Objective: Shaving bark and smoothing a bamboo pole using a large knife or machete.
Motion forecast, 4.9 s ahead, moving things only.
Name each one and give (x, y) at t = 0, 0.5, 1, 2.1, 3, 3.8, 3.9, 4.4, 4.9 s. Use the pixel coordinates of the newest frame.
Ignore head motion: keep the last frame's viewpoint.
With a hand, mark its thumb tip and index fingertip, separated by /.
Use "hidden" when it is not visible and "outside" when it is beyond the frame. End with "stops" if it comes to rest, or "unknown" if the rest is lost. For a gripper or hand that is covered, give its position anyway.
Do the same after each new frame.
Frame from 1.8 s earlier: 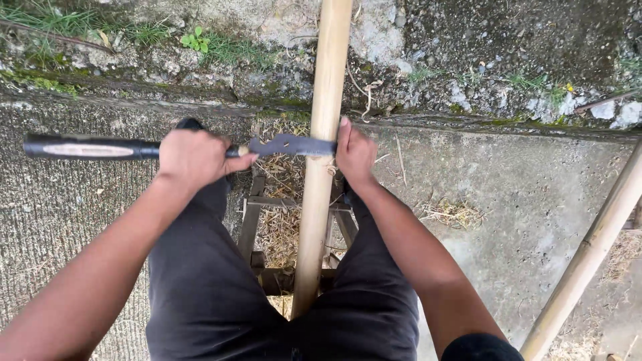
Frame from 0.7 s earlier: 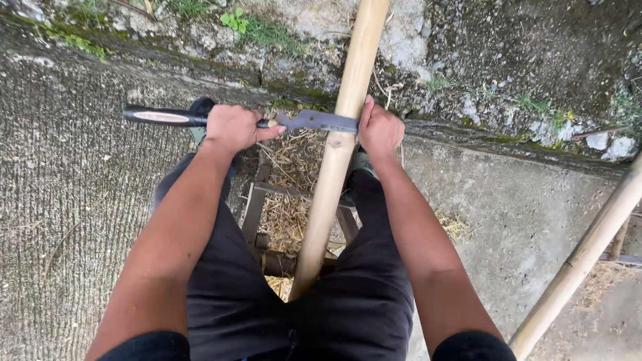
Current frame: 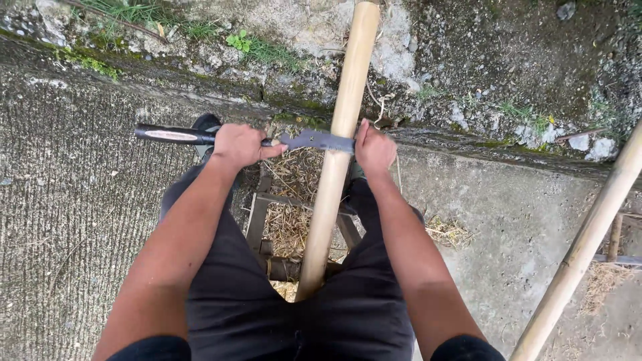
black-handled machete: (271, 141) (279, 131) (283, 139) (292, 164) (301, 171) (410, 152) (409, 149) (385, 152) (374, 160)
pale bamboo pole: (336, 162) (336, 162) (336, 162) (336, 162) (336, 162) (336, 162) (320, 199) (323, 197) (324, 186)
left hand: (286, 152)/(256, 149) (298, 144)/(263, 137) (307, 156)/(270, 151) (316, 180)/(278, 178) (318, 180)/(275, 182) (337, 196)/(336, 172) (330, 216)/(326, 205) (335, 186)/(317, 145) (335, 187)/(313, 145)
right hand: (363, 123)/(363, 141) (373, 118)/(371, 136) (368, 131)/(362, 148) (361, 142)/(357, 158) (396, 149)/(403, 149) (374, 182)/(375, 173) (373, 181)/(374, 172) (353, 188)/(358, 183) (348, 199)/(353, 196)

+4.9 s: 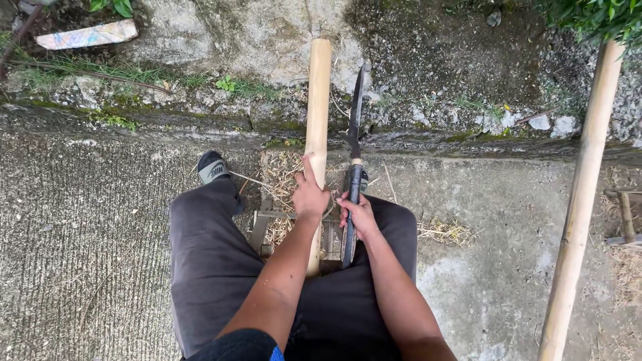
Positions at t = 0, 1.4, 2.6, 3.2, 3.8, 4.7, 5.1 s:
black-handled machete: (356, 162) (352, 162) (349, 180) (352, 177) (363, 168) (360, 187) (357, 198)
pale bamboo pole: (314, 191) (319, 167) (314, 170) (320, 186) (317, 193) (304, 215) (312, 216)
left hand: (326, 192)/(300, 158) (320, 186)/(293, 155) (321, 168)/(297, 141) (325, 147)/(319, 150) (326, 245)/(305, 221) (331, 248)/(319, 239) (330, 251)/(316, 243)
right hand: (339, 201)/(344, 198) (336, 200)/(341, 197) (334, 212)/(341, 208) (337, 209)/(343, 207) (345, 204)/(351, 201) (346, 232)/(353, 229) (341, 237)/(347, 234)

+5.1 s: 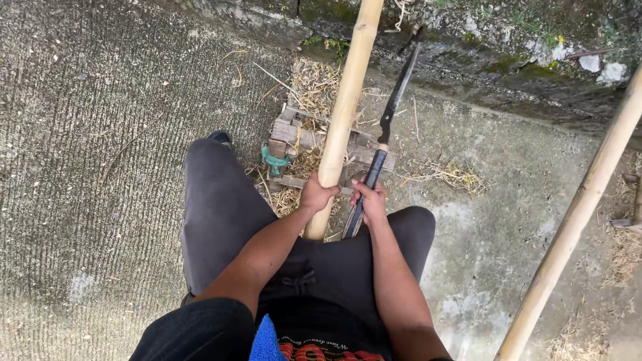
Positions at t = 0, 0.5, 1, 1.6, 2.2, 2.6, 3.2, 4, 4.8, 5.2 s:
black-handled machete: (383, 145) (380, 147) (382, 151) (379, 150) (377, 134) (377, 134) (375, 136) (375, 132) (370, 133) (373, 128)
pale bamboo pole: (332, 160) (325, 161) (332, 167) (334, 167) (342, 153) (345, 154) (342, 156) (337, 161) (337, 158) (331, 155)
left hand: (339, 190)/(326, 177) (331, 194)/(320, 180) (342, 190)/(331, 177) (340, 178)/(328, 177) (342, 180)/(344, 185) (347, 188)/(347, 192) (350, 183)/(328, 182) (341, 171)/(331, 177) (343, 178)/(337, 173) (332, 173)/(337, 175)
right hand: (354, 181)/(361, 179) (353, 185)/(359, 184) (355, 183)/(362, 182) (352, 183)/(359, 183) (348, 164)/(353, 167) (346, 167)/(355, 167) (349, 165)/(354, 169) (350, 161)/(357, 162) stops

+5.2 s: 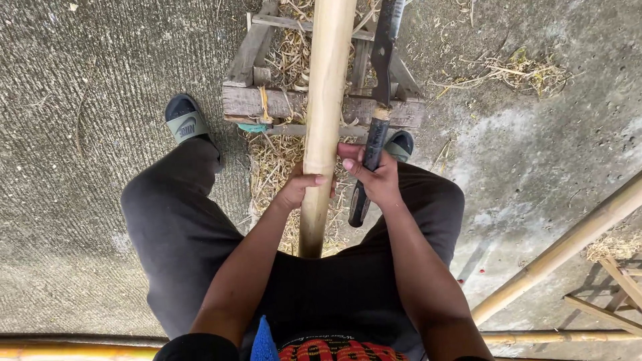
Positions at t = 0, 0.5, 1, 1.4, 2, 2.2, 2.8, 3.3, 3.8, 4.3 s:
black-handled machete: (381, 108) (391, 99) (379, 104) (392, 96) (387, 94) (387, 91) (387, 89) (378, 100) (376, 121) (385, 130)
pale bamboo pole: (322, 150) (330, 138) (328, 139) (328, 139) (326, 132) (327, 129) (330, 133) (323, 136) (323, 156) (329, 161)
left hand: (324, 179)/(334, 169) (333, 172)/(337, 163) (337, 174)/(330, 163) (340, 176)/(310, 168) (320, 160)/(328, 148) (330, 167)/(334, 157) (341, 169)/(319, 161) (334, 175)/(313, 163) (337, 191)/(313, 179) (343, 195)/(322, 179)
right hand: (348, 164)/(359, 162) (355, 154)/(364, 153) (349, 162)/(356, 165) (353, 153)/(356, 151) (351, 155)/(356, 156) (352, 157)/(359, 158) (350, 153)/(356, 154) (345, 157)/(349, 154) (347, 163)/(349, 163) (354, 166)/(355, 177)

